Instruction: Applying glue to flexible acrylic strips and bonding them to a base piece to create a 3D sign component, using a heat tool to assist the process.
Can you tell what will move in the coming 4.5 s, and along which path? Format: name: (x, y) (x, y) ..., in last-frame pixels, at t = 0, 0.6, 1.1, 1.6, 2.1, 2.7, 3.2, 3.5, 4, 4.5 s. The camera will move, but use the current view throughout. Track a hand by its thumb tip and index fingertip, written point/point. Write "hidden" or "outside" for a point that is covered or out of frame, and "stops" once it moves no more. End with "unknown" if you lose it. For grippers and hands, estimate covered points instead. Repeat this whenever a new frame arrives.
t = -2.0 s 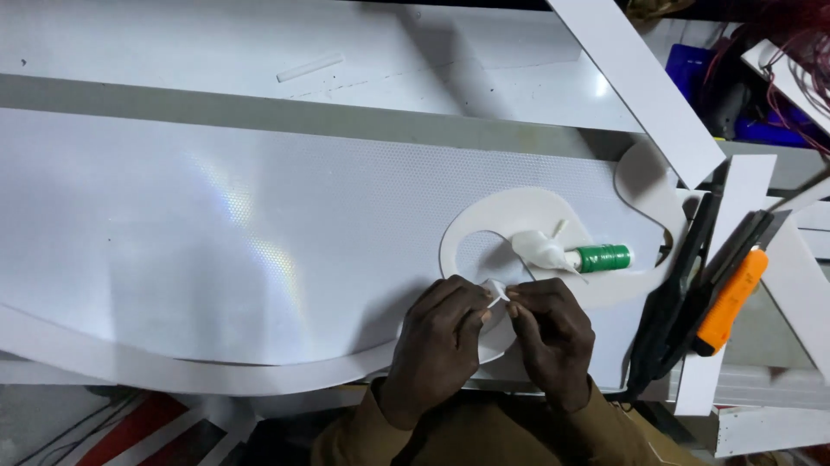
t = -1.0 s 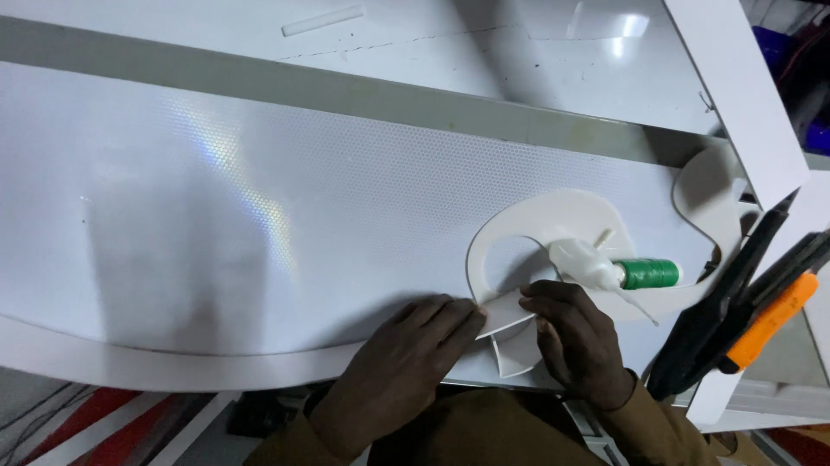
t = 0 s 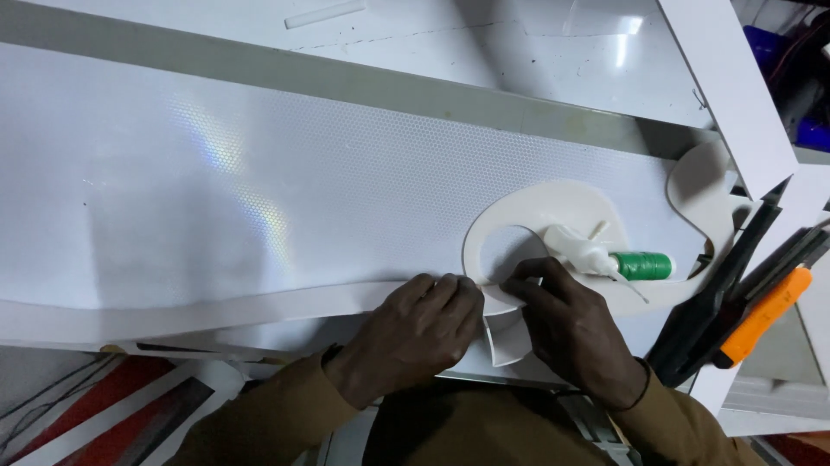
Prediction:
long white flexible acrylic strip: (207, 312) (209, 270) (213, 267) (214, 254) (213, 258) (207, 263) (207, 259) (194, 270) (165, 287) (143, 316)
left hand: (469, 297)/(468, 298) (477, 289)/(479, 278) (471, 277)/(480, 276) (468, 280)/(476, 280) (465, 290)/(470, 292) (471, 279)/(476, 290) (488, 289)/(487, 282) (480, 290)/(484, 282) (479, 281)/(480, 282) (469, 274)/(486, 281)
right hand: (529, 302)/(508, 285) (526, 300)/(504, 288) (525, 301)/(503, 285) (523, 301)/(505, 286) (525, 301)/(503, 284) (529, 295)/(498, 285) (518, 301)/(504, 286) (520, 295)/(506, 285) (518, 305)/(515, 292) (537, 313)/(519, 301)

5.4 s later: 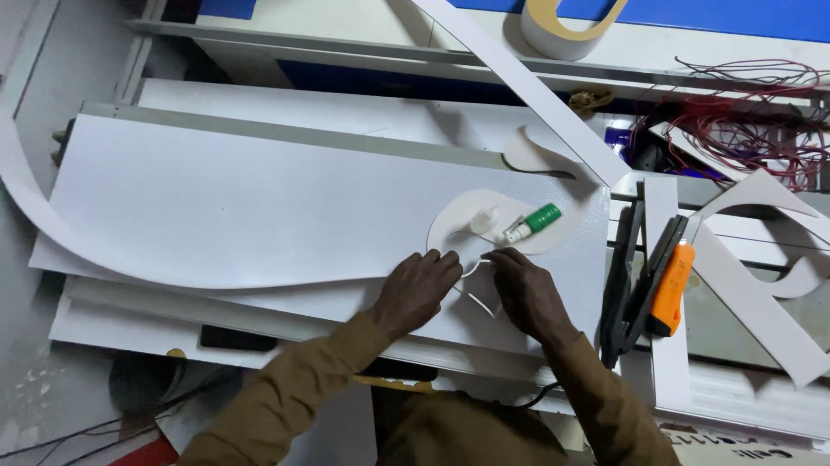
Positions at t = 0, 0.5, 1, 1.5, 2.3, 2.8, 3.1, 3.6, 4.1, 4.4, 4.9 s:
long white flexible acrylic strip: (227, 289) (232, 306) (243, 306) (241, 310) (239, 310) (232, 302) (229, 302) (250, 278) (278, 246) (283, 240) (289, 226)
white S-shaped letter base: (512, 217) (500, 212) (510, 218) (499, 213) (503, 217) (502, 216) (481, 205) stops
translucent glue bottle with long nozzle: (484, 223) (484, 223) (484, 223) (527, 224) (586, 243) stops
small green spray bottle: (538, 220) (548, 246) (557, 273) stops
left hand: (430, 290)/(451, 279) (431, 292)/(450, 279) (427, 292)/(445, 284) (426, 292)/(452, 280) (424, 292)/(445, 281) (437, 293)/(450, 280) (448, 286)/(453, 276) (420, 291)/(438, 276) (430, 268)/(431, 272) (429, 257)/(432, 262) (429, 249)/(428, 262)
right hand: (496, 272)/(483, 256) (519, 225)/(497, 211) (559, 254)/(572, 247) (509, 233)/(522, 207) (590, 264)/(633, 231) (516, 289)/(510, 268) (480, 262)/(459, 242) (460, 247)/(469, 240) stops

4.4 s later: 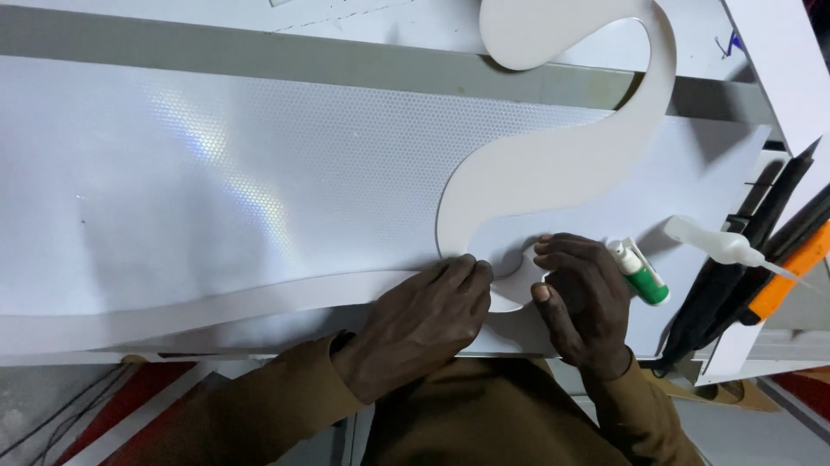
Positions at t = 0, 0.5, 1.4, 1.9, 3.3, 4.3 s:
long white flexible acrylic strip: (227, 308) (228, 285) (209, 324) (190, 339) (152, 366) (164, 357)
translucent glue bottle with long nozzle: (713, 242) (713, 242) (713, 242) (713, 242) (534, 348) (540, 350)
left hand: (473, 286)/(475, 283) (473, 272)/(468, 284) (474, 284)/(473, 282) (466, 287)/(473, 281) (443, 282)/(472, 277) (442, 278)/(477, 269)
right hand: (541, 287)/(541, 261) (541, 286)/(543, 261) (537, 285)/(540, 260) (638, 340)/(624, 302) (547, 363)/(545, 372) (541, 360)/(536, 364)

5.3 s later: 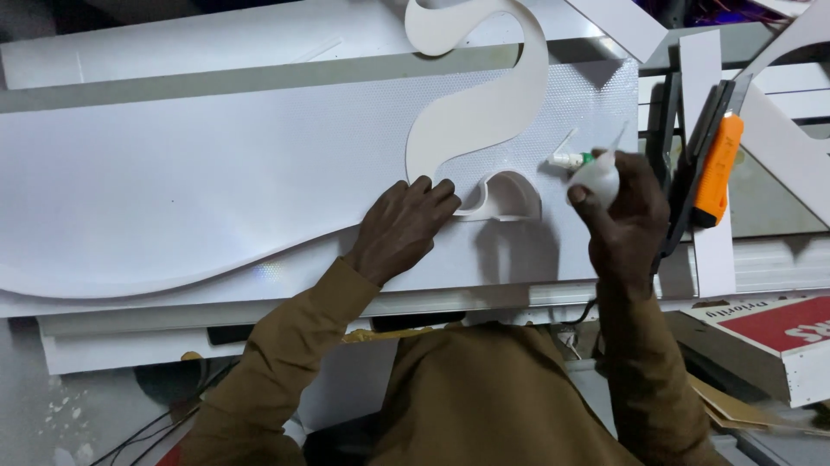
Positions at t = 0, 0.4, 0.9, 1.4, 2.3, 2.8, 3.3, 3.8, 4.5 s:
long white flexible acrylic strip: (207, 272) (206, 276) (209, 272) (208, 274) (212, 274) (216, 264) (215, 263) (223, 294) (204, 292)
white S-shaped letter base: (476, 116) (476, 114) (475, 116) (476, 119) (475, 115) (472, 116) (472, 116) (453, 125) (434, 126)
translucent glue bottle with long nozzle: (595, 181) (566, 93) stops
small green spray bottle: (578, 160) (578, 160) (582, 185) (525, 263) (577, 205) (603, 176) stops
left hand: (416, 219)/(444, 213) (409, 210)/(437, 213) (414, 220)/(442, 213) (412, 217)/(442, 213) (417, 221)/(443, 212) (424, 223)/(446, 212) (434, 219)/(447, 213) (437, 239)/(447, 225) (433, 232)/(439, 230)
right hand: (570, 184)/(599, 165) (563, 105)/(575, 67) (566, 179)/(559, 166) (522, 258)/(508, 266) (543, 181)/(551, 180) (474, 190)/(489, 173) (475, 184)/(484, 175) (475, 196)/(472, 181) (462, 195)/(461, 182)

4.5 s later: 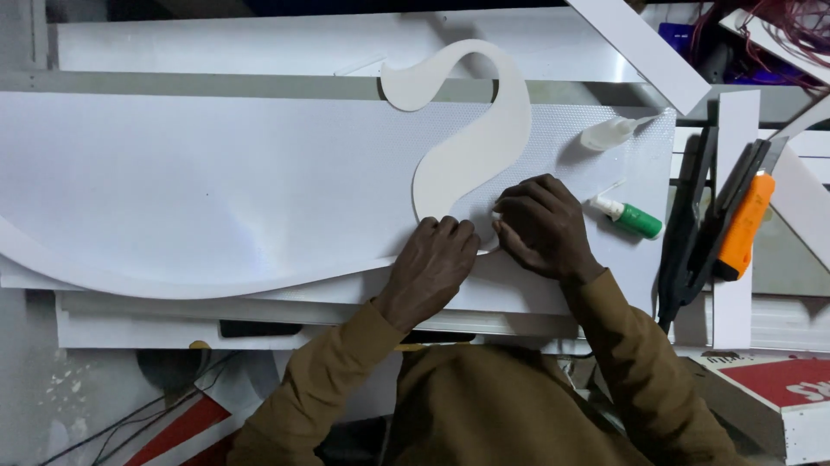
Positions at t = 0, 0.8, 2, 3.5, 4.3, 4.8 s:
long white flexible acrylic strip: (233, 289) (262, 285) (272, 279) (260, 240) (265, 248) (264, 248)
white S-shaped letter base: (475, 153) (454, 158) (457, 158) (423, 159) (418, 167) (419, 169)
left hand: (459, 254)/(466, 253) (475, 253)/(482, 246) (488, 249)/(484, 244) (441, 260)/(450, 244) (448, 252)/(454, 248) (447, 253)/(456, 250)
right hand: (495, 222)/(496, 210) (555, 204)/(566, 204) (504, 237)/(501, 239) (500, 231)/(492, 230) (502, 225)/(484, 231) (506, 226)/(484, 234)

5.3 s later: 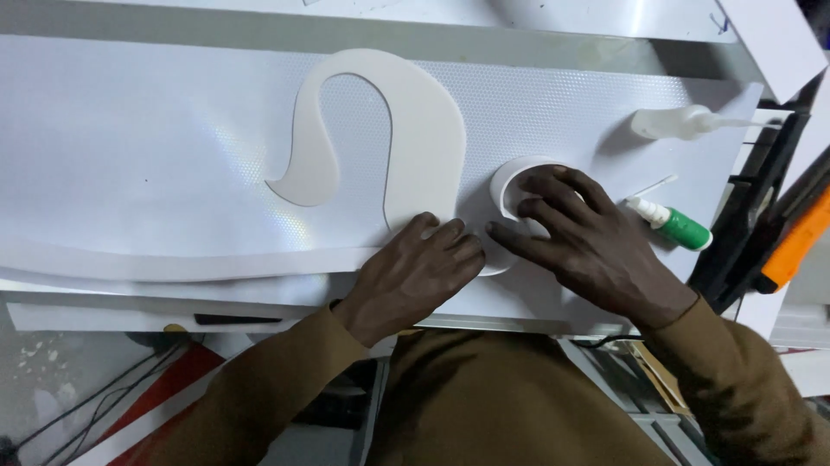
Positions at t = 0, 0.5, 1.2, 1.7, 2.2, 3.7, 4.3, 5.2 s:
long white flexible acrylic strip: (220, 267) (207, 284) (201, 288) (204, 289) (209, 290) (200, 292) (216, 297) (219, 289)
white S-shaped letter base: (425, 149) (430, 157) (428, 157) (432, 157) (432, 158) (433, 157) (436, 165) (431, 156)
translucent glue bottle with long nozzle: (673, 123) (674, 116) (554, 311) (540, 307) (563, 299) (644, 233) (632, 145) (632, 145)
small green spray bottle: (678, 227) (678, 227) (678, 227) (678, 227) (678, 227) (678, 227) (673, 220) (587, 316)
left hand: (461, 244)/(461, 260) (431, 248)/(462, 264) (434, 254)/(465, 258) (439, 254)/(469, 258) (443, 254)/(465, 260) (442, 255)/(466, 260) (432, 252)/(468, 261) (435, 255)/(462, 257)
right hand: (538, 225)/(495, 222) (648, 155)/(700, 95) (560, 322)/(558, 323) (547, 315)/(544, 318) (568, 301)/(568, 309) (606, 242)/(639, 207) (636, 231)/(685, 207) (598, 310)/(570, 312)

